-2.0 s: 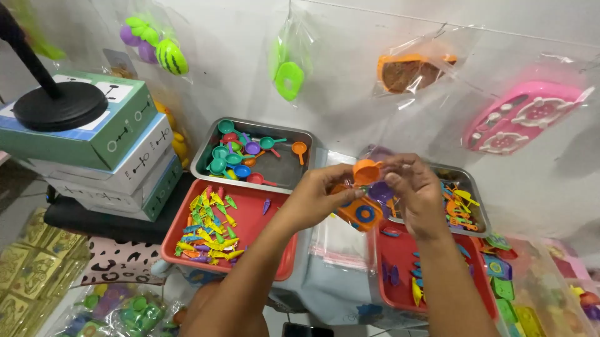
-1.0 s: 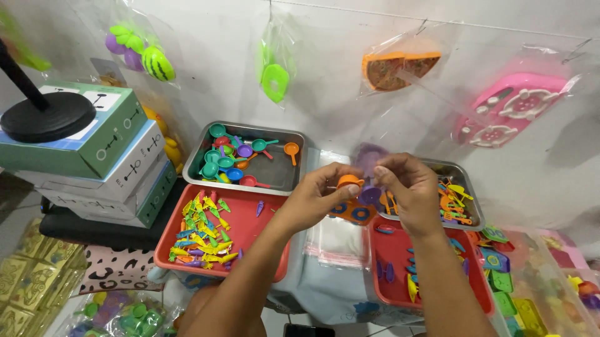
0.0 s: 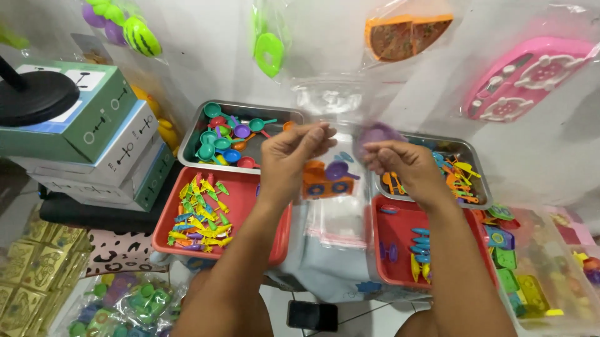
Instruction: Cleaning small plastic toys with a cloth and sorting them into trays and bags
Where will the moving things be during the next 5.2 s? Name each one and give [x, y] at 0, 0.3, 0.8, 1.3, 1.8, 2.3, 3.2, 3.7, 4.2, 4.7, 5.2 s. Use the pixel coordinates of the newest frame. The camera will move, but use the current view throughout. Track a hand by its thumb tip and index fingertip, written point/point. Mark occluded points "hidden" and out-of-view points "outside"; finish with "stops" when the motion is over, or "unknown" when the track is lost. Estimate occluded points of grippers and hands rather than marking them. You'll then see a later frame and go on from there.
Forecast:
clear bag with orange toy stove and pans: [330, 168] [303, 156] [323, 167] [322, 158] [341, 181] [339, 181] [354, 182] [362, 197] [366, 200] [356, 184] [367, 193]
joined pair of yellow toy vegetables: hidden [330, 190] [344, 189] [363, 188] [354, 172] [374, 161] [416, 137] [394, 168] [392, 164] [359, 141] [377, 139]
left hand: [319, 130]/[324, 123] [290, 116]/[295, 109] [317, 123]/[318, 121] [314, 134]/[315, 130] [349, 150]/[346, 151] [343, 146]/[349, 165] [370, 169]/[376, 158] [378, 186]/[383, 176] [379, 185]/[383, 177] [359, 154]/[360, 151] [370, 174]/[372, 168]
right hand: [379, 152]/[368, 148] [347, 189]/[342, 175] [336, 188]/[334, 179] [375, 192]/[370, 183] [364, 178]/[365, 166] [345, 188]/[346, 178] [414, 150]/[417, 139] [409, 172]/[407, 164] [402, 164]/[403, 158] [365, 163]/[378, 111] [412, 125]/[411, 122]

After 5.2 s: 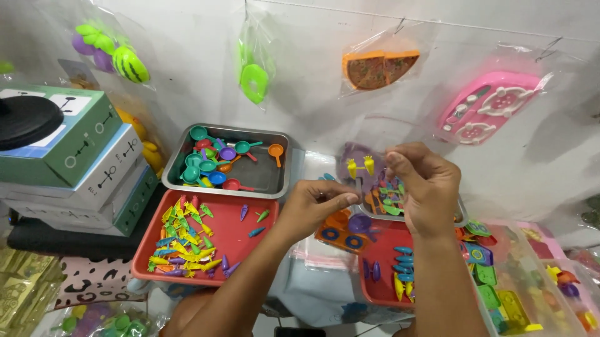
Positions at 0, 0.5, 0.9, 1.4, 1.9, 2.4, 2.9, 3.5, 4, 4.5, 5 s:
clear bag with orange toy stove and pans: [352, 217] [355, 215] [350, 221] [349, 221] [353, 205] [351, 199] [345, 199] [296, 187] [301, 189] [311, 196] [328, 208]
joined pair of yellow toy vegetables: [360, 167] [362, 167] [358, 185] [354, 183] [352, 180] [353, 177] [353, 183] [303, 172] [309, 180] [320, 190] [324, 204]
joined pair of blue toy vegetables: [327, 178] [327, 178] [327, 178] [327, 178] [327, 178] [327, 178] [327, 178] [327, 178] [343, 190] [360, 202] [348, 198]
left hand: [354, 199]/[356, 193] [357, 206]/[359, 195] [357, 202]/[356, 197] [362, 209]/[351, 202] [363, 215]/[354, 195] [351, 193]/[349, 174] [347, 184]/[347, 175] [285, 151]/[288, 146] [302, 152]/[304, 152] [311, 164]/[310, 161] [332, 179]/[331, 184]
right hand: [391, 154]/[390, 152] [379, 163]/[380, 160] [374, 167]/[375, 151] [368, 173]/[369, 168] [372, 172]/[375, 163] [374, 169]/[372, 162] [358, 181]/[360, 166] [350, 180]/[350, 174] [336, 184]/[334, 179] [374, 214]/[370, 201] [352, 212]/[358, 202]

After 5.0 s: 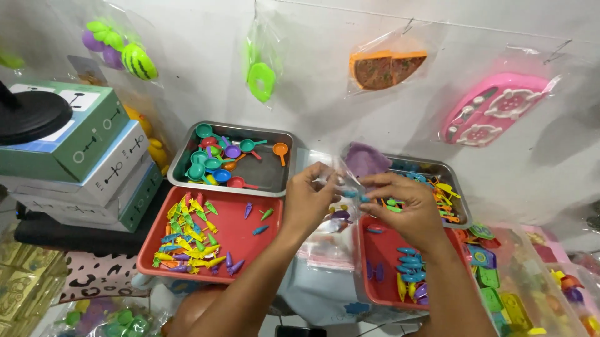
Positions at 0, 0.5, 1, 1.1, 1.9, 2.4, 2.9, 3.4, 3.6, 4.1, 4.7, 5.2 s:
clear bag with orange toy stove and pans: [336, 206] [338, 214] [338, 214] [339, 214] [340, 220] [335, 207] [357, 212] [355, 210] [353, 204] [344, 200] [341, 199] [338, 204]
joined pair of yellow toy vegetables: [331, 202] [336, 217] hidden hidden hidden hidden [367, 207] [369, 199] [368, 194] [363, 194] [356, 194] [353, 198]
joined pair of blue toy vegetables: [356, 196] [399, 177] [392, 167] [392, 172] [369, 183] [360, 172] [392, 148] [357, 189] [353, 185] [352, 186] [347, 189] [343, 192]
left hand: [339, 178]/[338, 183] [347, 176]/[348, 172] [356, 192]/[354, 186] [356, 193]/[354, 188] [354, 198]/[355, 190] [347, 180]/[347, 167] [363, 212]/[361, 196] [363, 213]/[361, 188] [359, 207]/[357, 182] [339, 173]/[350, 174] [335, 175]/[336, 172] [326, 180]/[326, 180]
right hand: [359, 210]/[365, 201] [400, 186]/[397, 188] [401, 188]/[400, 179] [402, 192]/[400, 181] [385, 200]/[381, 196] [361, 190]/[368, 174] [396, 163]/[402, 148] [392, 163]/[392, 157] [371, 180]/[374, 162] [377, 180]/[373, 175] [377, 183]/[374, 179] [373, 184]/[371, 182]

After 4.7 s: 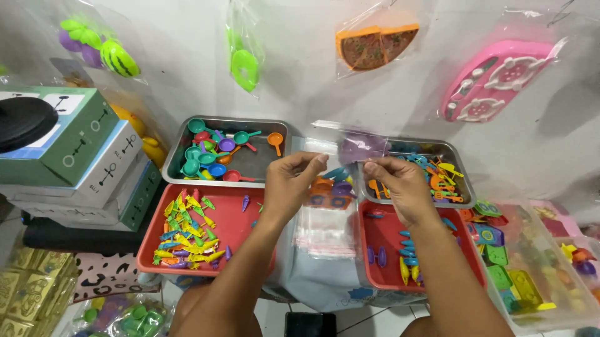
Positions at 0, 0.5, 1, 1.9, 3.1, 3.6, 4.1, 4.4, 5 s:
clear bag with orange toy stove and pans: [333, 185] [331, 190] [330, 193] [359, 185] [342, 190] [343, 207] [338, 205] [344, 210] [339, 213]
joined pair of blue toy vegetables: [337, 175] [333, 178] [332, 181] [361, 159] [335, 163] [342, 179] [331, 176] stops
left hand: [324, 161]/[325, 158] [316, 166]/[316, 166] [312, 168]/[312, 167] [349, 192]/[348, 168] [329, 211]/[327, 190] [330, 226]/[330, 204] [327, 223]/[325, 203] [333, 233]/[334, 216] [305, 224]/[330, 181]
right hand: [369, 167]/[367, 162] [365, 168]/[364, 166] [360, 178]/[360, 169] [404, 151]/[397, 138] [388, 181]/[385, 170] [378, 170]/[372, 175] [377, 176]/[385, 166] [345, 200]/[357, 167] [345, 200]/[370, 162]

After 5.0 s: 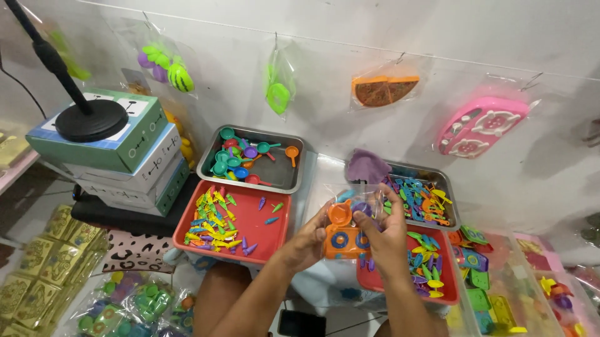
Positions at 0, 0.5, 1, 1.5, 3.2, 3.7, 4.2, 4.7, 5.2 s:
clear bag with orange toy stove and pans: [350, 227] [336, 223] [335, 225] [341, 227] outside outside outside hidden hidden
joined pair of blue toy vegetables: [348, 197] [342, 197] [337, 197] [332, 197] hidden hidden hidden hidden hidden
left hand: [323, 233]/[344, 199] [330, 213]/[345, 205] [331, 215]/[350, 202] [328, 215]/[339, 212] outside outside outside [148, 195]/[134, 173] [312, 210]/[317, 194]
right hand: [357, 217]/[380, 186] [324, 225]/[334, 191] [326, 227]/[331, 194] [352, 236]/[380, 199] unknown

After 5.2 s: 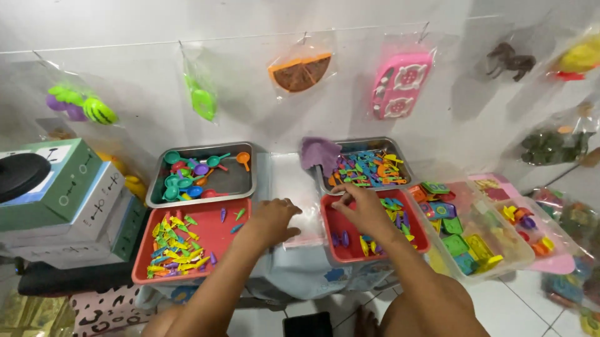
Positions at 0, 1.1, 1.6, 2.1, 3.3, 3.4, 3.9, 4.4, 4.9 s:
purple and grey cloth: [320, 153] [320, 233] [276, 201] [281, 195] [305, 184] [307, 193] [304, 200] [303, 203] [304, 196]
green toy stove: [453, 226] [453, 226] [460, 270] [485, 241] [309, 203] [322, 188] [325, 191] [325, 189] [318, 187]
left hand: [296, 232]/[297, 214] [311, 227]/[314, 221] [265, 196]/[270, 195] [275, 184]/[277, 181] [297, 199]/[311, 202] [306, 203]/[323, 208] [295, 206]/[309, 213] [304, 212]/[305, 228] [305, 212]/[315, 219]
right hand: [336, 209]/[332, 196] [339, 211]/[334, 207] [457, 277]/[472, 264] [474, 253]/[489, 238] [311, 233]/[311, 178] [321, 219]/[327, 166] [318, 222]/[333, 166] [312, 221]/[330, 166] [308, 217]/[326, 166]

